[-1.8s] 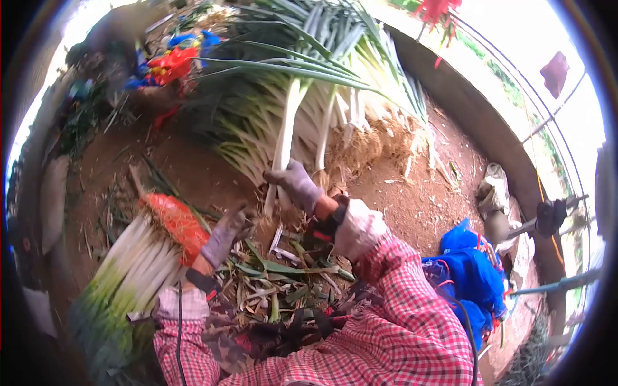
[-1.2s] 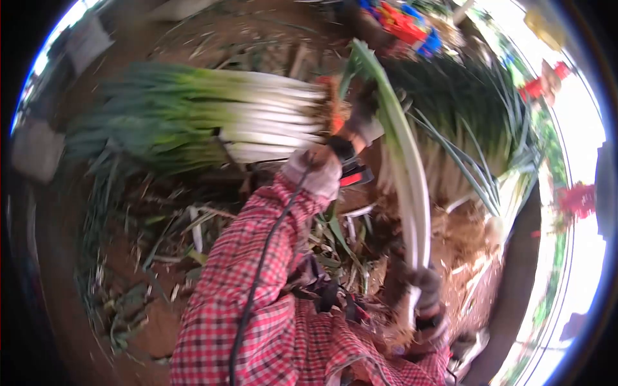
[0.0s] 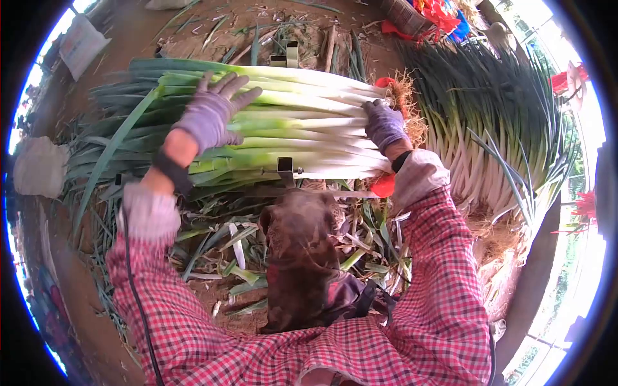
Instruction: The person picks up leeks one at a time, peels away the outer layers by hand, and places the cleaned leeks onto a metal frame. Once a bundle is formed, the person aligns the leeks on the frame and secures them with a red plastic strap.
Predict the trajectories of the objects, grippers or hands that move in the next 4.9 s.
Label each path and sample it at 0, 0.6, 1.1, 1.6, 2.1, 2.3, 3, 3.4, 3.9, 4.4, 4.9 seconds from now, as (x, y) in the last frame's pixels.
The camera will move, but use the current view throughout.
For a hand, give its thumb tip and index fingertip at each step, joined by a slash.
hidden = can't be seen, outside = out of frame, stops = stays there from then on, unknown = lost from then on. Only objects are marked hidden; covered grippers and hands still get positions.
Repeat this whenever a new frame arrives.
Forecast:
pair of long leeks: (266, 98) (281, 93) (261, 99) (261, 99) (261, 99) (261, 99) hidden hidden hidden hidden hidden
long green and white leek: (525, 210) (525, 210) (525, 210) (525, 210) (525, 210) (525, 210) (525, 210) (516, 213) (518, 188) (429, 73) (259, 96)
left hand: (237, 124)/(256, 88) (231, 91)/(259, 71) (225, 104)/(256, 85) (239, 110)/(259, 84) (100, 97)/(101, 86) (196, 100)/(196, 81) (219, 112)/(224, 78) (387, 138)/(390, 99) (463, 205)/(455, 159) (520, 188)/(578, 178) (182, 124)/(196, 92)
right hand: (368, 125)/(363, 105) (338, 105)/(344, 79) (359, 127)/(360, 112) (333, 111)/(335, 80) (338, 112)/(337, 81) (340, 112)/(337, 81) (382, 145)/(389, 109) (529, 228)/(539, 219) (538, 223)/(543, 216) (519, 235)/(551, 205) (368, 130)/(364, 110)

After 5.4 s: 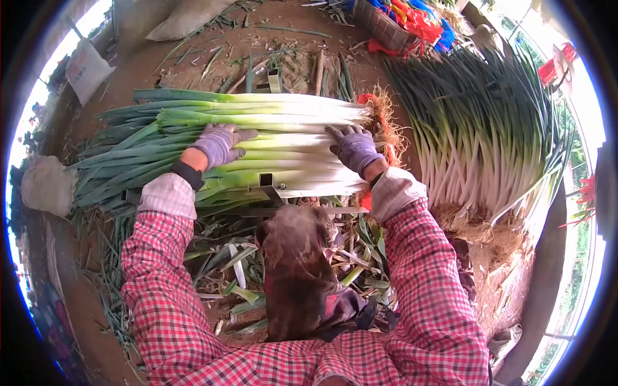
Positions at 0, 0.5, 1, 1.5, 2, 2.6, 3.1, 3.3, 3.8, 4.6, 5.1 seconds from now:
long green and white leek: (530, 187) (530, 187) (530, 187) (530, 186) (524, 239) (241, 68) (237, 149) (256, 146) hidden hidden hidden
long green and white leek: hidden hidden hidden hidden hidden hidden hidden hidden hidden (550, 189) (552, 211)
left hand: (241, 152)/(252, 132) (223, 138)/(230, 120) (225, 135)/(229, 115) (344, 197)/(364, 164) (478, 221)/(471, 222) (153, 26)/(179, 24) (228, 163)/(228, 154) (226, 159)/(228, 140) (220, 146)/(230, 131) (226, 132)/(240, 108) (438, 224)/(448, 198)
right hand: (332, 150)/(329, 127) (332, 131)/(331, 121) (463, 181)/(478, 166) (505, 195)/(506, 199) (455, 299)/(450, 294) (388, 186)/(389, 151) (329, 159)/(339, 119) (318, 158)/(321, 123) (311, 149)/(317, 123) (530, 203)/(544, 204) (532, 232)/(541, 226)

